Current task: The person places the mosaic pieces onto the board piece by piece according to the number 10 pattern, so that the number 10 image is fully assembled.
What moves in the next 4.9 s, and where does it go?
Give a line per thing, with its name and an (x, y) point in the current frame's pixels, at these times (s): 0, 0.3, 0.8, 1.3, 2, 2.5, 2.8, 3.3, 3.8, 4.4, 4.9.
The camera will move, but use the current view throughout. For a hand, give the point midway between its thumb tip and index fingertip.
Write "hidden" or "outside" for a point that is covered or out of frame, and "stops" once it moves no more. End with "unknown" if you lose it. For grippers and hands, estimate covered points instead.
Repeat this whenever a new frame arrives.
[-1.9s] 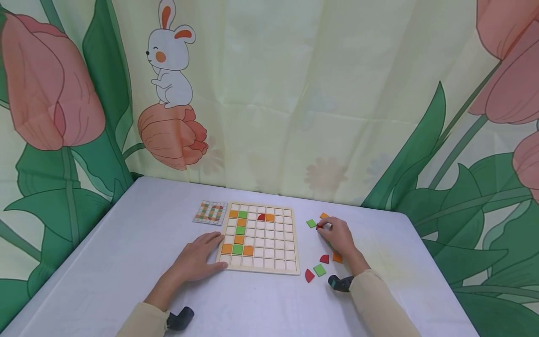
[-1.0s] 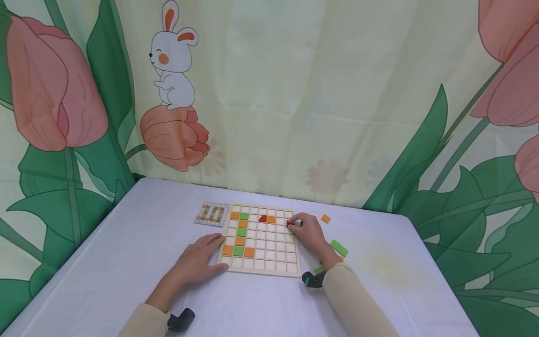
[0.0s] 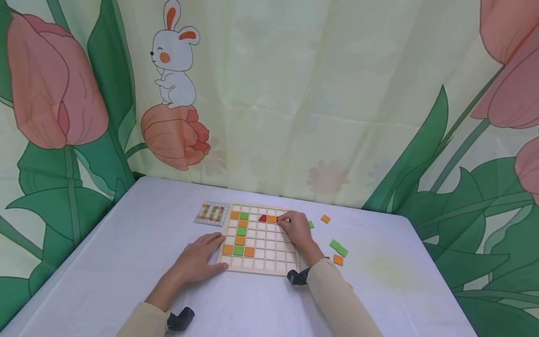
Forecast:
green square tile: (311, 225) (311, 225) hidden hidden (309, 225) (309, 226) (309, 225) (304, 225) (296, 225) (286, 226) (278, 225)
right hand: (280, 222) (282, 222) (289, 222) (298, 223) (310, 226) (311, 227) (311, 226) (307, 225) (300, 225) (289, 227) (281, 226)

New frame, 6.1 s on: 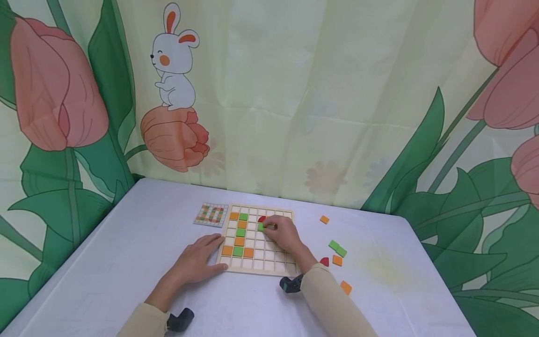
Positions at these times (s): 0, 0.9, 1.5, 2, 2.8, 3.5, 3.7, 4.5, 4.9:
green square tile: (334, 245) (334, 245) (334, 245) (335, 245) (335, 246) (318, 241) (311, 238) (295, 232) (286, 230)
right hand: (265, 229) (269, 230) (292, 235) (312, 241) (335, 248) (322, 243) (315, 240) (297, 233) (289, 233)

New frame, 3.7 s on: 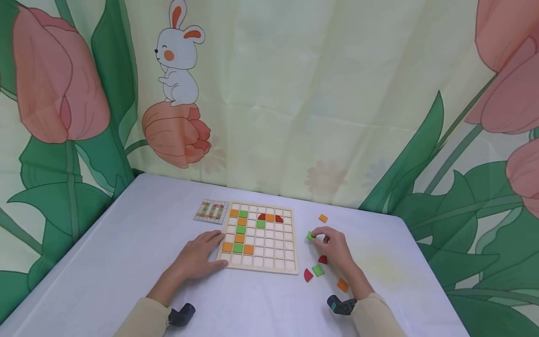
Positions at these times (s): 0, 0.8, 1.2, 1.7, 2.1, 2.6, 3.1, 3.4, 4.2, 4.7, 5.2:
green square tile: (311, 236) (295, 230) (285, 228) (278, 227) stops
right hand: (314, 238) (297, 231) (289, 231) (281, 228) (282, 229) (282, 228) (287, 231) (297, 236) (326, 248) (337, 259) (336, 259)

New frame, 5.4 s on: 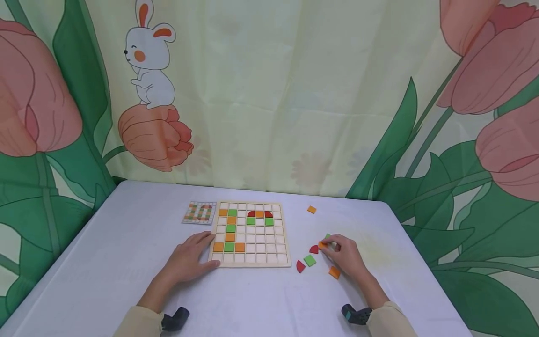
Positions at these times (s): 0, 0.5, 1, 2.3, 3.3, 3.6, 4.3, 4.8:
orange square tile: (323, 245) (313, 239) (300, 234) (274, 230) (254, 231) stops
right hand: (324, 247) (314, 240) (302, 236) (275, 230) (256, 233) (253, 232) (253, 231) (268, 232)

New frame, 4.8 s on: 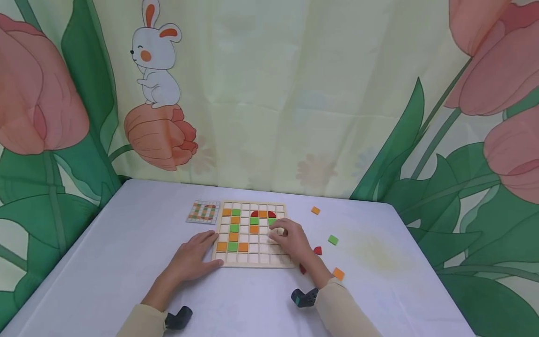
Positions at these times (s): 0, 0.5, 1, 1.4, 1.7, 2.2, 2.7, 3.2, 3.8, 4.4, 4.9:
orange square tile: (339, 273) (339, 273) (339, 273) (339, 273) (337, 273) (337, 270) (327, 258) (312, 248) (292, 236) (280, 232) (273, 230)
right hand: (271, 233) (295, 239) (317, 251) (334, 262) (339, 272) (339, 270) (328, 258) (312, 249) (294, 239) (283, 235) (275, 234)

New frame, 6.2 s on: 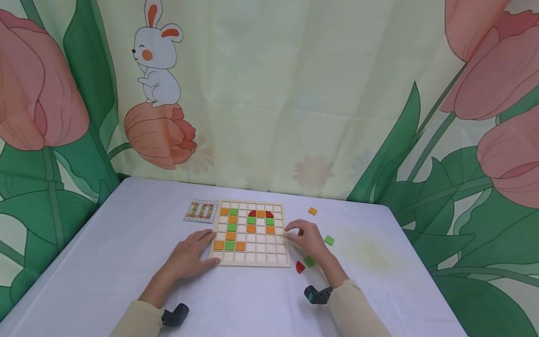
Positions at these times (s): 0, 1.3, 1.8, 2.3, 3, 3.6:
green square tile: (309, 261) (309, 261) (308, 259) (304, 254) (282, 243) (271, 238)
right hand: (287, 234) (312, 261) (311, 262) (307, 256) (285, 246) (273, 241)

